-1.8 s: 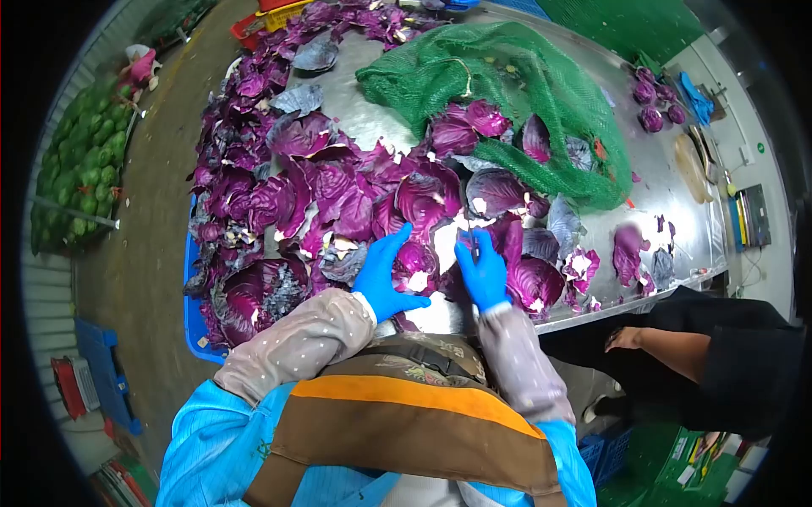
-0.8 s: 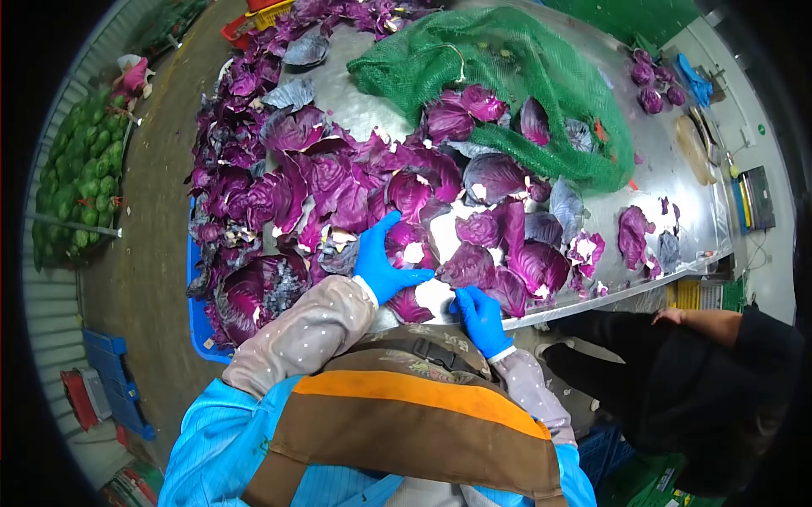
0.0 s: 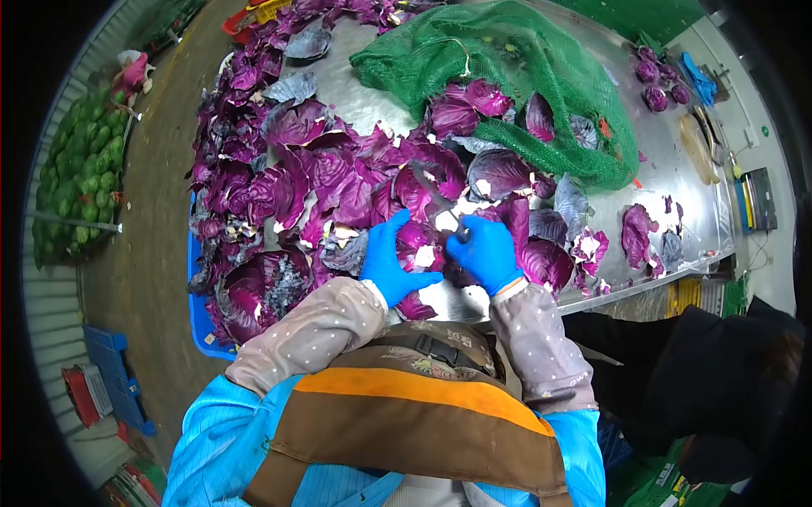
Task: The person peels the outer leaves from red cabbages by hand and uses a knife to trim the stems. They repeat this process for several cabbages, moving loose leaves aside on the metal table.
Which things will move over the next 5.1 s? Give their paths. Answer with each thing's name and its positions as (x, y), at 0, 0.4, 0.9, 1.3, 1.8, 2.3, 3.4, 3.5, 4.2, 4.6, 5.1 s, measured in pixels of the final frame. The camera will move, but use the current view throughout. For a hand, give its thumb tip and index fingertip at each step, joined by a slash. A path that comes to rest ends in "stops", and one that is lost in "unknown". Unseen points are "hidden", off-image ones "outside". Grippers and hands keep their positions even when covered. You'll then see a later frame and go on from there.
red cabbage head: (419, 250) (413, 254) (416, 269) (420, 281) (399, 262) (402, 272) (421, 305) (422, 305) (418, 306) (431, 307) (427, 283)
curved knife with wooden handle: (441, 205) (454, 245) (465, 247) (452, 254) (439, 255) (445, 262) (465, 265) (463, 267) (462, 268) (521, 296) (508, 260)
left hand: (434, 278)/(404, 214) (429, 286)/(403, 218) (419, 303)/(410, 234) (422, 316)/(429, 252) (417, 287)/(381, 224) (416, 305)/(388, 237) (409, 319)/(414, 265) (410, 323)/(413, 268) (373, 273)/(372, 257) (361, 234)/(351, 208) (417, 353)/(408, 215)
right hand: (449, 236)/(460, 233) (432, 258)/(448, 237) (454, 256)/(460, 251) (442, 268)/(448, 248) (435, 268)/(443, 259) (424, 277)/(451, 263) (433, 337)/(443, 263) (431, 337)/(442, 265) (430, 332)/(438, 267) (446, 364)/(469, 258) (450, 323)/(471, 250)

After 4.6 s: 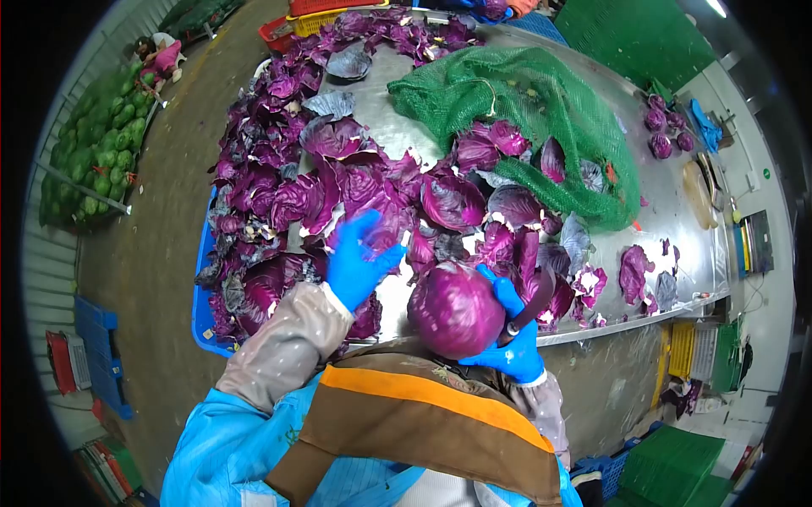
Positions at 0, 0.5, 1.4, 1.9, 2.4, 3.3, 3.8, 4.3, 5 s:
red cabbage head: (454, 311) (451, 290) (446, 296) (469, 294) (472, 297) (451, 291) (447, 284) (448, 281) (456, 274)
curved knife with wooden handle: (533, 305) (521, 278) (488, 258) (473, 291) (484, 271) (526, 267) (444, 285) (512, 266) (485, 287)
left hand: (393, 244)/(384, 221) (440, 349)/(444, 229) (441, 333)/(441, 261) (470, 325)/(461, 261) (473, 329)/(469, 264) (446, 324)/(454, 257) (443, 318)/(445, 248) (444, 314)/(447, 245) (454, 307)/(457, 237)
right hand: (464, 362)/(490, 271) (467, 329)/(489, 268) (471, 277)/(472, 266) (482, 314)/(502, 285) (489, 297)/(497, 280) (515, 284)/(524, 280) (461, 305)/(466, 284) (484, 282)/(485, 283) (468, 297)/(482, 268)

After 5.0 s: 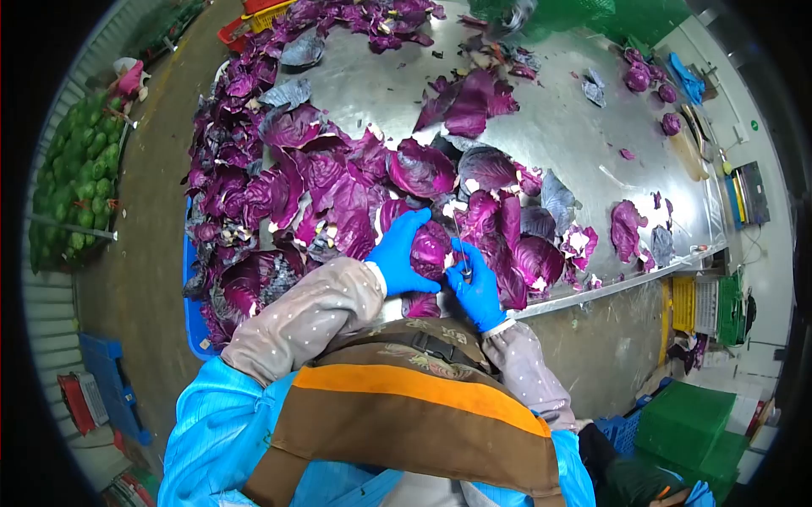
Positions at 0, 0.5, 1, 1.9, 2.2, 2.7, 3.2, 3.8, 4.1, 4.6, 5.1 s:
red cabbage head: (430, 250) (421, 245) (430, 246) (424, 246) (426, 248) (421, 256) (433, 258) (430, 259) (411, 258) (445, 243) (440, 284)
curved knife with wooden handle: (463, 260) (440, 237) (460, 228) hidden hidden (449, 216) (464, 249) (454, 225) (480, 225) (487, 309) (473, 335)
purple cabbage leaf: hidden hidden hidden hidden hidden hidden hidden hidden (448, 272) (508, 238) (497, 260)
left hand: (433, 284)/(426, 210) (429, 279)/(408, 212) (427, 283)/(412, 209) (436, 269)/(406, 212) (439, 270)/(407, 213) (422, 289)/(417, 215) (444, 293)/(417, 227) (434, 290)/(419, 225) (410, 270)/(410, 228) (428, 274)/(420, 217) (422, 262)/(423, 238)
right hand: (447, 272)/(458, 239) (444, 259)/(457, 233) (450, 232)/(459, 229) (463, 287)/(463, 290) (468, 264)/(475, 251) (462, 242)/(459, 228) (446, 272)/(459, 238) (451, 259)/(449, 244) (467, 263)/(462, 241) (493, 286)/(476, 296) (462, 301)/(463, 308)

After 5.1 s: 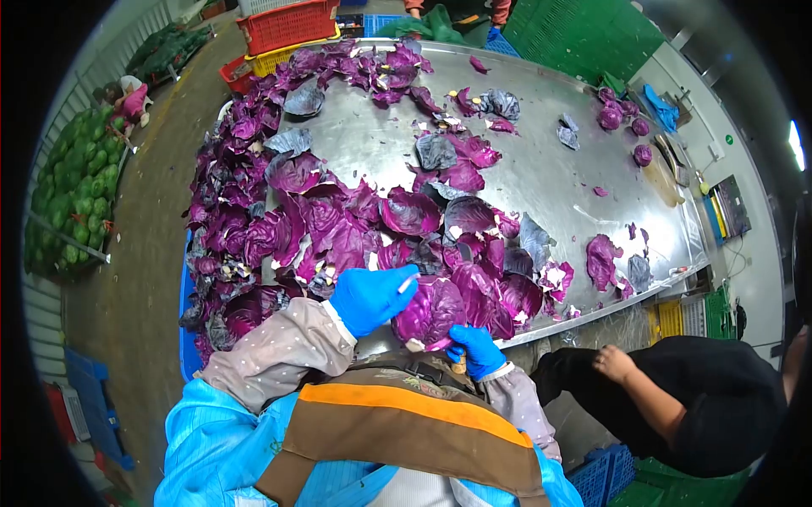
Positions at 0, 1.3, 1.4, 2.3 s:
red cabbage head: (429, 312) (432, 336) (429, 335) (426, 326)
curved knife with wooden handle: (459, 357) (475, 324) (469, 293) (456, 300)
purple cabbage leaf: hidden (458, 281) (418, 255) hidden
left hand: (414, 291)/(414, 272) (398, 287)/(406, 278) (376, 262)/(382, 251) (406, 327)/(424, 295)
right hand: (448, 327)/(449, 334) (454, 353)/(449, 310) (448, 361)/(440, 292) (437, 339)/(438, 295)

